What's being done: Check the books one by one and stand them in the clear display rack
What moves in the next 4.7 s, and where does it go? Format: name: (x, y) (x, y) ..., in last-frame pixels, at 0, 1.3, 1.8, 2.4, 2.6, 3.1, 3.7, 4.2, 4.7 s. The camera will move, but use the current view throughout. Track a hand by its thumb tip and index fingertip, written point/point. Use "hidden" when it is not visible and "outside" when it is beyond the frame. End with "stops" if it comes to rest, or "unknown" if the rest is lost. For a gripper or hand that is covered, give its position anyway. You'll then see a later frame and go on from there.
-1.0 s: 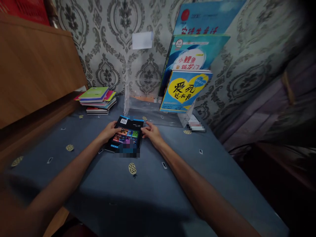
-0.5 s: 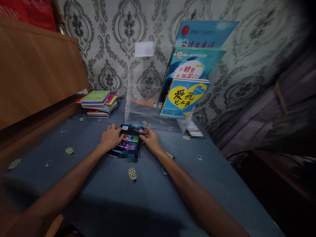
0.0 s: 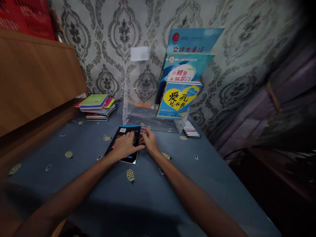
blue Earth book with black back cover: (125, 142) (119, 143) (118, 141) (118, 144) (119, 145) (126, 140) stops
left hand: (142, 146)/(134, 140) (134, 145)/(130, 146) (133, 143)/(130, 147) (123, 146)/(124, 142) (115, 149)/(117, 140) (125, 147)/(124, 138) (129, 158)/(131, 153) (128, 156)/(131, 153) (129, 159)/(131, 153)
right hand: (141, 134)/(140, 128) (144, 137)/(141, 134) (145, 135)/(143, 132) (140, 142)/(136, 138) (138, 142)/(135, 139) (138, 137)/(136, 132) (138, 149)/(133, 146) (137, 153)/(132, 152) (134, 157)/(132, 156)

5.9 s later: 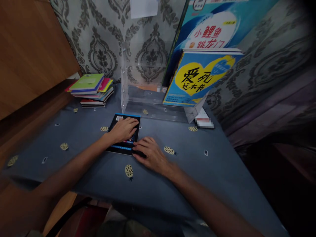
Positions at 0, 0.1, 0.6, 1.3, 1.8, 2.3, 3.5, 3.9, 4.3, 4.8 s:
left hand: (135, 128)/(139, 123) (136, 126)/(140, 122) (137, 124)/(142, 118) (121, 125)/(124, 119) stops
right hand: (132, 154)/(131, 151) (132, 154)/(131, 151) (133, 154)/(131, 151) (126, 133)/(123, 127) (132, 124)/(133, 118) (129, 130)/(132, 120) (124, 156)/(125, 138) stops

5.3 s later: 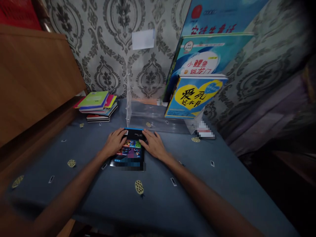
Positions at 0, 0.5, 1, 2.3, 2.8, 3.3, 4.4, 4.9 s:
blue Earth book with black back cover: (129, 147) (129, 147) (130, 152) (133, 184) (139, 145) (151, 155) (149, 158) (149, 158)
left hand: (125, 137)/(127, 131) (125, 137)/(128, 131) (125, 141)/(128, 135) (128, 167)/(133, 159) (123, 151)/(126, 145) (139, 154)/(131, 161) (134, 146)/(136, 143) (135, 145)/(136, 140)
right hand: (140, 140)/(141, 132) (141, 144)/(139, 136) (140, 183)/(136, 158) (148, 216)/(140, 207) (159, 152)/(155, 153) (162, 144)/(166, 152) (143, 145)/(139, 137) (158, 144)/(154, 136)

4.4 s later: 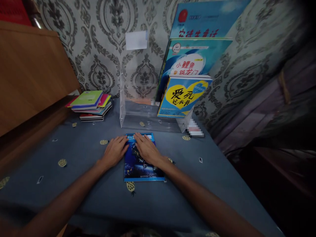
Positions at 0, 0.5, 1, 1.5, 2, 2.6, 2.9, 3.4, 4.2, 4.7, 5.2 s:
blue Earth book with black back cover: (142, 155) (142, 155) (142, 155) (142, 155) (142, 155) (142, 155) (142, 155) (135, 155) (134, 155) (133, 157) (138, 154)
left hand: (128, 144)/(129, 141) (128, 144)/(130, 139) (131, 165)/(134, 157) (136, 179)/(137, 164) (146, 149)/(147, 144) (162, 186)/(159, 161) (159, 184)/(158, 162) (151, 173)/(147, 160) (147, 153)/(142, 151) (132, 137)/(132, 133) unknown
right hand: (136, 144)/(132, 136) (150, 142)/(147, 135) (150, 142)/(147, 135) (151, 141)/(148, 135) (157, 142)/(150, 135) (158, 143)/(151, 138) (158, 143)/(151, 138) (157, 143)/(152, 137) (159, 141)/(155, 136) (152, 146)/(151, 139) (150, 140)/(145, 142)

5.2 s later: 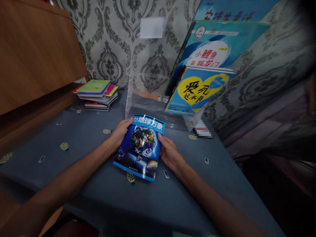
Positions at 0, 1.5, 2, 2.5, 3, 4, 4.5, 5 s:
right hand: (156, 133)/(149, 135) (129, 148)/(126, 139) (48, 230)/(44, 203) (149, 140)/(150, 132) (151, 138)/(151, 129) (151, 139)/(149, 134) (153, 138)/(149, 135) (153, 139)/(148, 138)

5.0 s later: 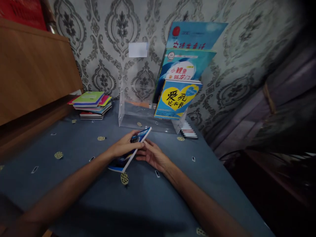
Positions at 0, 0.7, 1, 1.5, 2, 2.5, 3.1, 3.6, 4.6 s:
blue Earth book with black back cover: (130, 149) (131, 152) (124, 149) (123, 147) (124, 147) (123, 148) (124, 149) (123, 145) (125, 145)
left hand: (144, 145)/(144, 132) (141, 152)/(146, 145) (133, 161)/(140, 152) (142, 155)/(138, 152) (142, 153)/(138, 153) (143, 154)/(138, 153) (130, 141)/(126, 136) (117, 134)/(116, 131) (118, 132)/(119, 131)
right hand: (143, 141)/(140, 141) (145, 137)/(141, 142) (146, 143)/(149, 141) (150, 144)/(148, 143) (152, 142)/(148, 139) (151, 141)/(147, 140) (144, 146)/(142, 146) (137, 140)/(134, 138) (134, 137)/(136, 131)

